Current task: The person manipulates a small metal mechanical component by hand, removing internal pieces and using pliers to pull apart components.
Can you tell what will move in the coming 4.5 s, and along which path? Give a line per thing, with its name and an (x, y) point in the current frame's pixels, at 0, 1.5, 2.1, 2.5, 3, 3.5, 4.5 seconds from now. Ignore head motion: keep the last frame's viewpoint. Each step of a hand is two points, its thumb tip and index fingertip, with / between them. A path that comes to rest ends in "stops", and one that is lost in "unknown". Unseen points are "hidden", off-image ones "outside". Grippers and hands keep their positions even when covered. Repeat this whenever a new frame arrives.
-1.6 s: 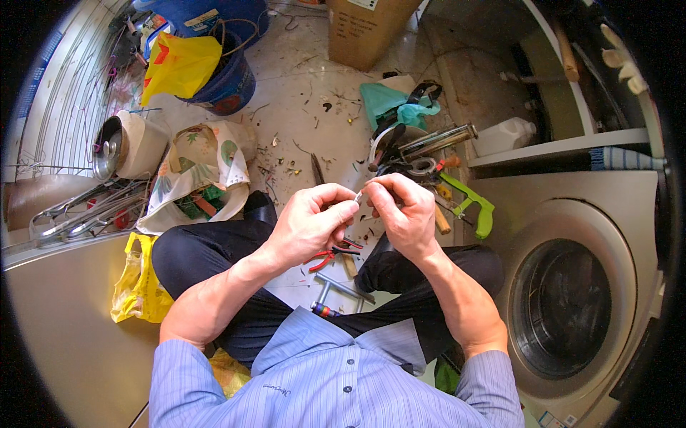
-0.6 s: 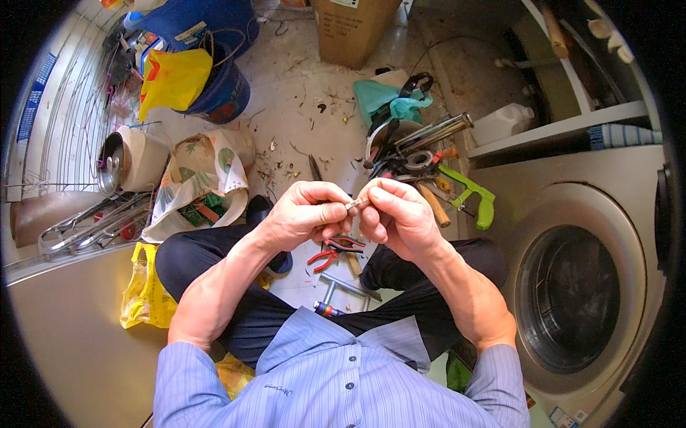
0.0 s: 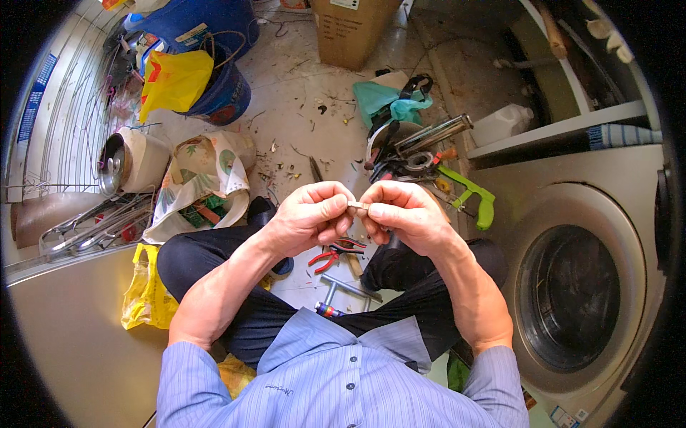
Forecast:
small bent metal strip component: (358, 205) (349, 203) (345, 215) (341, 223) (343, 217) (387, 188) (418, 170)
left hand: (342, 196)/(351, 208) (337, 212)/(350, 209) (336, 225)/(348, 218) (330, 213)/(343, 217) (332, 215)/(334, 213) (351, 216)/(351, 212) (357, 242)/(356, 244)
right hand: (370, 208)/(363, 214) (366, 206)/(359, 213) (360, 215)/(354, 219) (355, 230)/(351, 216) (357, 225)/(354, 214) (391, 191)/(394, 199) (416, 174)/(413, 180)

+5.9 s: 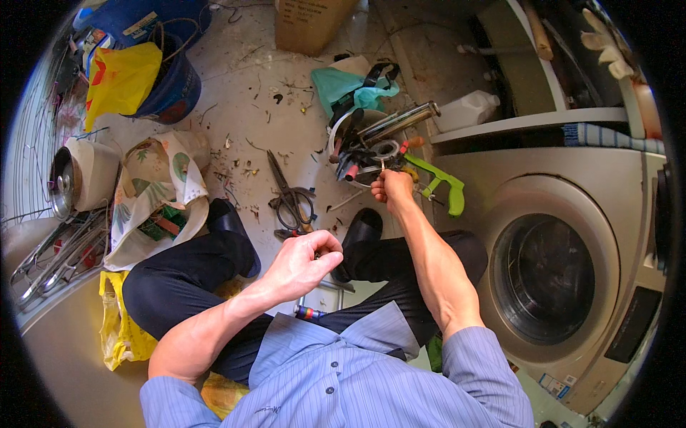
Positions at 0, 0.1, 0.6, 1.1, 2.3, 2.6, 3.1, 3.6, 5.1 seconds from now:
small bent metal strip component: (383, 165) (383, 165) (381, 165) (383, 165) (297, 223) (304, 237) (307, 239) (304, 240) (306, 227)
left hand: (339, 257)/(336, 255) (338, 256)/(336, 254) (339, 259)/(336, 255) (338, 260)/(336, 257) (285, 231)/(294, 240) (296, 244)/(307, 248) (302, 251)/(313, 248) (307, 256)/(300, 246) (300, 230)/(296, 225)
right hand: (383, 170)/(379, 178) (383, 170)/(379, 178) (383, 171)/(378, 179) (384, 172)/(379, 179) (309, 224)/(305, 211) (313, 232)/(306, 220) (311, 235)/(305, 217) (318, 235)/(308, 215) (316, 226)/(315, 224)

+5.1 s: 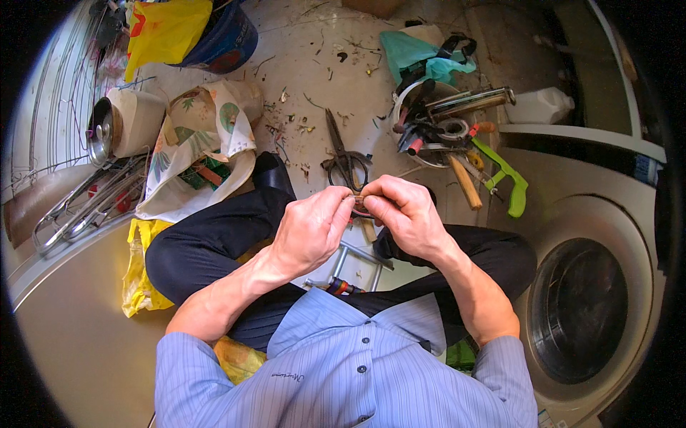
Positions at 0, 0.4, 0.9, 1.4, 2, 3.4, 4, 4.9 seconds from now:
small bent metal strip component: (358, 200) (358, 204) (358, 209) (353, 208) (361, 200) (473, 142) (465, 156) (434, 143)
small metal bracket piece: hidden hidden hidden hidden hidden hidden (335, 141) (372, 124)
left hand: (351, 203)/(347, 196) (347, 197)/(355, 214) (352, 207)/(347, 214) (348, 217)/(343, 217) (360, 208)/(355, 207) (313, 195)/(307, 193) (339, 142)/(335, 143) (369, 131)/(374, 126)
right hand: (370, 201)/(368, 198) (366, 202)/(360, 206) (366, 211)/(369, 214) (362, 214)/(368, 214) (369, 206)/(371, 202) (481, 152)/(484, 147) (477, 164)/(480, 155) (447, 159)/(442, 144)

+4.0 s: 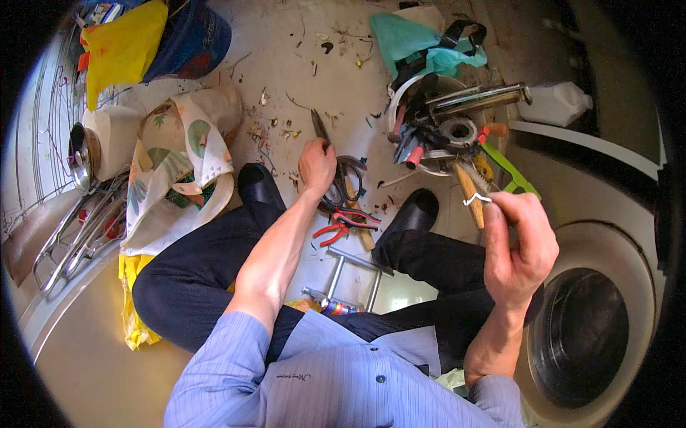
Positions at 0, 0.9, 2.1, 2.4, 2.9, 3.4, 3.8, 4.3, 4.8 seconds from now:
small bent metal strip component: (477, 198) (438, 189) (367, 233) (379, 246) (372, 259) (368, 257) (370, 252) (368, 252) (370, 245)
small metal bracket piece: (325, 146) (360, 143) (328, 241) (347, 264) (354, 247) (355, 261) (349, 248) stops
left hand: (330, 146)/(325, 147) (357, 152)/(363, 144) (322, 245)/(344, 245) (348, 273)/(361, 265) (326, 257)/(336, 248) (334, 267)/(343, 259) (334, 253)/(339, 233) (344, 259)/(345, 245) (350, 260)/(347, 253)
right hand: (490, 207)/(496, 200) (453, 210)/(449, 190) (388, 230)/(374, 225) (396, 236)/(385, 233) (389, 251)/(381, 246) (382, 259)/(374, 253) (386, 257)/(385, 246) (383, 258)/(383, 246) (381, 250)/(373, 235)

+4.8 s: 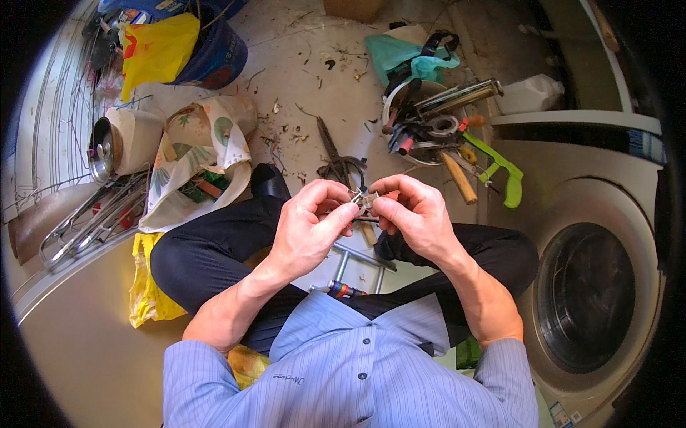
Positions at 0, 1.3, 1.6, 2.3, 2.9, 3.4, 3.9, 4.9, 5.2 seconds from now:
small bent metal strip component: (370, 200) (368, 204) (366, 201) (369, 204) (375, 192) (371, 194) (367, 193) (364, 208) (364, 229)
small metal bracket piece: (357, 199) (355, 203) (356, 201) (357, 214) (349, 196) (351, 196) (351, 197) hidden hidden
left hand: (354, 208)/(351, 205) (355, 219)/(347, 217) (351, 214)/(346, 206) (348, 198)/(361, 205) (337, 188)/(349, 188) (344, 195)/(349, 176) (338, 194)/(346, 181) (359, 212)/(357, 210) (359, 233)/(358, 231)
right hand: (379, 202)/(372, 193) (377, 202)/(368, 199) (377, 209)/(376, 196) (376, 208)/(369, 202) (386, 188)/(378, 183) (385, 187)/(374, 184) (382, 190)/(373, 186) (371, 208)/(372, 203) (373, 232)/(376, 227)

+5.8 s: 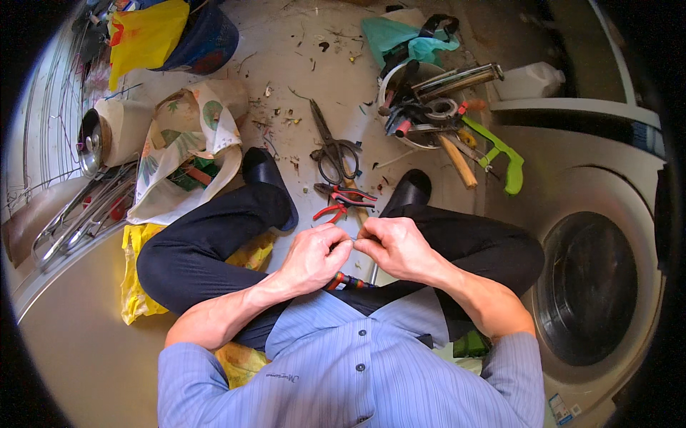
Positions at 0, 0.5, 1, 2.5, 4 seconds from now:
small bent metal strip component: (353, 242) (363, 246) (370, 223) (372, 218) (377, 220)
left hand: (347, 244)/(344, 245) (358, 251)/(353, 253) (354, 224)/(362, 233) (365, 227)/(367, 216) (368, 225)/(365, 217)
right hand: (359, 245)/(368, 239) (367, 247)/(373, 244) (385, 213)/(381, 226) (386, 218)/(377, 214) (390, 224)/(393, 219)

